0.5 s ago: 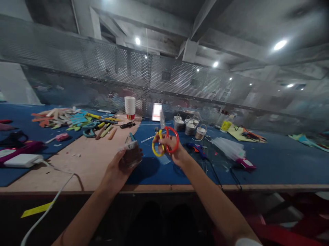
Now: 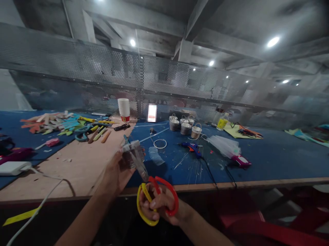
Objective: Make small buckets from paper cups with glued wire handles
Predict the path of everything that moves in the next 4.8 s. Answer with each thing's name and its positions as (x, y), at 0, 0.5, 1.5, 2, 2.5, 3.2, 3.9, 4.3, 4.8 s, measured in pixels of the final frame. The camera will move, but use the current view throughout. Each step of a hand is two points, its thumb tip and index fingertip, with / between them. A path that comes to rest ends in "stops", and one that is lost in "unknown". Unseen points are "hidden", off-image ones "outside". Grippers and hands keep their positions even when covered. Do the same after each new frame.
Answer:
gray-wrapped paper cup with wire handle: (132, 155) (135, 154) (135, 156) (125, 150) (109, 149) (133, 155) (143, 155) (142, 157) (141, 158)
scissors with red and yellow handles: (152, 189) (149, 189) (149, 185) (138, 171) (135, 155) stops
blue hot glue gun: (192, 147) (192, 147) (192, 147) (192, 147) (192, 147) (192, 147) (192, 147) (191, 147) (196, 141)
left hand: (126, 147)/(135, 145) (130, 147)/(138, 145) (132, 149)/(139, 144) (121, 143)/(128, 140) (102, 140)/(113, 137) (135, 150)/(144, 146) unknown
right hand: (150, 210)/(142, 201) (150, 209)/(143, 201) (146, 204)/(142, 197) (132, 183)/(129, 180) (136, 156)/(142, 151) (137, 149)/(140, 151) (155, 154)/(152, 152) (196, 146)/(198, 148) (197, 143)/(199, 150)

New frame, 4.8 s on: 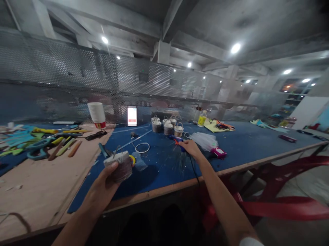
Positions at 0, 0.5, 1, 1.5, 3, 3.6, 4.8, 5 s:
gray-wrapped paper cup with wire handle: (119, 167) (124, 166) (124, 167) (125, 167) (125, 166) (126, 165) (127, 168) (127, 169)
blue hot glue gun: (178, 140) (169, 152) (157, 170) (155, 171) (166, 153) (175, 149) (176, 151) (176, 151)
left hand: (120, 162)/(123, 157) (121, 161)/(130, 157) (122, 162)/(132, 158) (123, 163)/(132, 156) (125, 160)/(131, 157) (130, 161)/(134, 155) (137, 168)/(130, 156) (137, 169)/(129, 156)
right hand: (179, 142)/(182, 148) (168, 158)/(165, 161) (151, 182)/(149, 182) (150, 182)/(149, 181) (168, 160)/(168, 167) (177, 149)/(181, 150) (137, 166)/(143, 160) (139, 164)/(143, 161)

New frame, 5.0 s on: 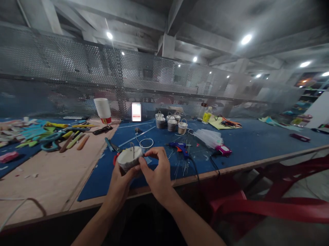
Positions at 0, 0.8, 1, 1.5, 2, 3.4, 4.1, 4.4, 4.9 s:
left hand: (140, 163)/(133, 150) (140, 163)/(133, 151) (141, 164)/(133, 152) (140, 164)/(131, 151) (140, 165)/(130, 151) (140, 166)/(130, 152) (142, 167)/(134, 152) (141, 168)/(135, 153) (138, 166)/(140, 153)
right hand: (143, 158)/(147, 156) (143, 160)/(147, 155) (141, 160)/(147, 156) (144, 161)/(144, 158) (143, 163)/(141, 160) (145, 163)/(144, 160) (145, 159)/(146, 158) (144, 159)/(149, 154) (140, 162)/(145, 154)

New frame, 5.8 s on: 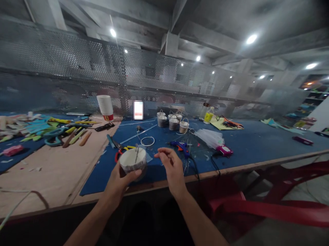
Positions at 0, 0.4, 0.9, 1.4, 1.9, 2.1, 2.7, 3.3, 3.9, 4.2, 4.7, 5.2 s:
gray-wrapped paper cup with wire handle: (134, 164) (141, 169) (144, 170) (140, 169) (143, 170) (143, 171) (141, 167) (145, 166) (147, 168) (148, 168) (148, 168) (151, 170)
blue hot glue gun: (180, 146) (180, 146) (180, 146) (180, 146) (181, 146) (181, 145) (191, 136) (183, 143) (182, 149) (184, 148) (185, 150) (183, 153)
left hand: (143, 167)/(136, 152) (150, 177)/(142, 160) (150, 181)/(144, 160) (145, 172)/(143, 156) (138, 171)/(145, 155) (136, 171)/(142, 154) (133, 163)/(142, 153) (137, 158)/(147, 155) (139, 160)/(149, 159) (139, 160)/(150, 158) (140, 158)/(152, 156) (145, 159)/(156, 158)
right hand: (160, 155)/(157, 153) (150, 157)/(151, 156) (152, 156)/(152, 157) (168, 149)/(165, 150) (183, 149)/(187, 152) (184, 148)/(188, 153) (192, 144)/(191, 144) (184, 149)/(186, 156) (182, 157)/(183, 157) (181, 156)/(183, 159) (180, 160)/(182, 164) (177, 162)/(183, 162)

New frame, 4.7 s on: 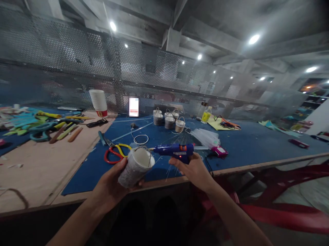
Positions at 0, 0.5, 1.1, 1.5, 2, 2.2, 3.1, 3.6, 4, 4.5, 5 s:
blue hot glue gun: (176, 151) (174, 154) (173, 156) (174, 157) (175, 159) (175, 159) (170, 154) (170, 156) (172, 155) (180, 150) (171, 152)
left hand: (128, 158)/(142, 156) (132, 159)/(145, 158) (133, 160)/(147, 159) (132, 161)/(146, 159) (132, 160)/(146, 160) (130, 160)/(145, 159) (129, 162)/(143, 159) (127, 163)/(142, 160) (129, 164)/(143, 161) (131, 162)/(143, 160) (132, 161)/(146, 162)
right hand: (170, 161)/(173, 165) (167, 163)/(174, 163) (167, 163)/(177, 162) (168, 163)/(178, 163) (170, 165)/(181, 165) (172, 166)/(181, 166) (169, 159)/(169, 167) (169, 161)/(167, 170) (169, 161)/(171, 172) (176, 158)/(183, 171) (168, 159)/(171, 168)

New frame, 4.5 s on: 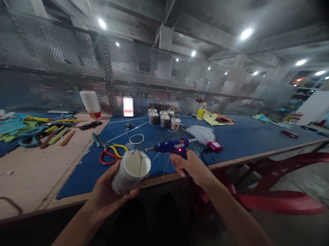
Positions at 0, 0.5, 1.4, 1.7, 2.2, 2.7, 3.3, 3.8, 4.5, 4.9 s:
gray-wrapped paper cup with wire handle: (132, 172) (133, 172) (130, 172) (130, 172) (131, 141) (130, 129) stops
blue hot glue gun: (173, 147) (165, 149) (170, 150) (165, 148) (162, 127) (155, 120) (154, 122) stops
left hand: (125, 161)/(138, 159) (126, 161)/(141, 160) (124, 161)/(137, 161) (124, 160)/(138, 160) (125, 135)/(135, 134) (126, 124)/(134, 124) stops
right hand: (170, 155)/(178, 167) (162, 156)/(166, 165) (166, 158)/(177, 171) (161, 155)/(170, 166) (158, 130)/(163, 138) (152, 124)/(154, 131) (152, 125)/(155, 133) (151, 126)/(154, 133) (151, 129)/(155, 137) (151, 128)/(154, 135)

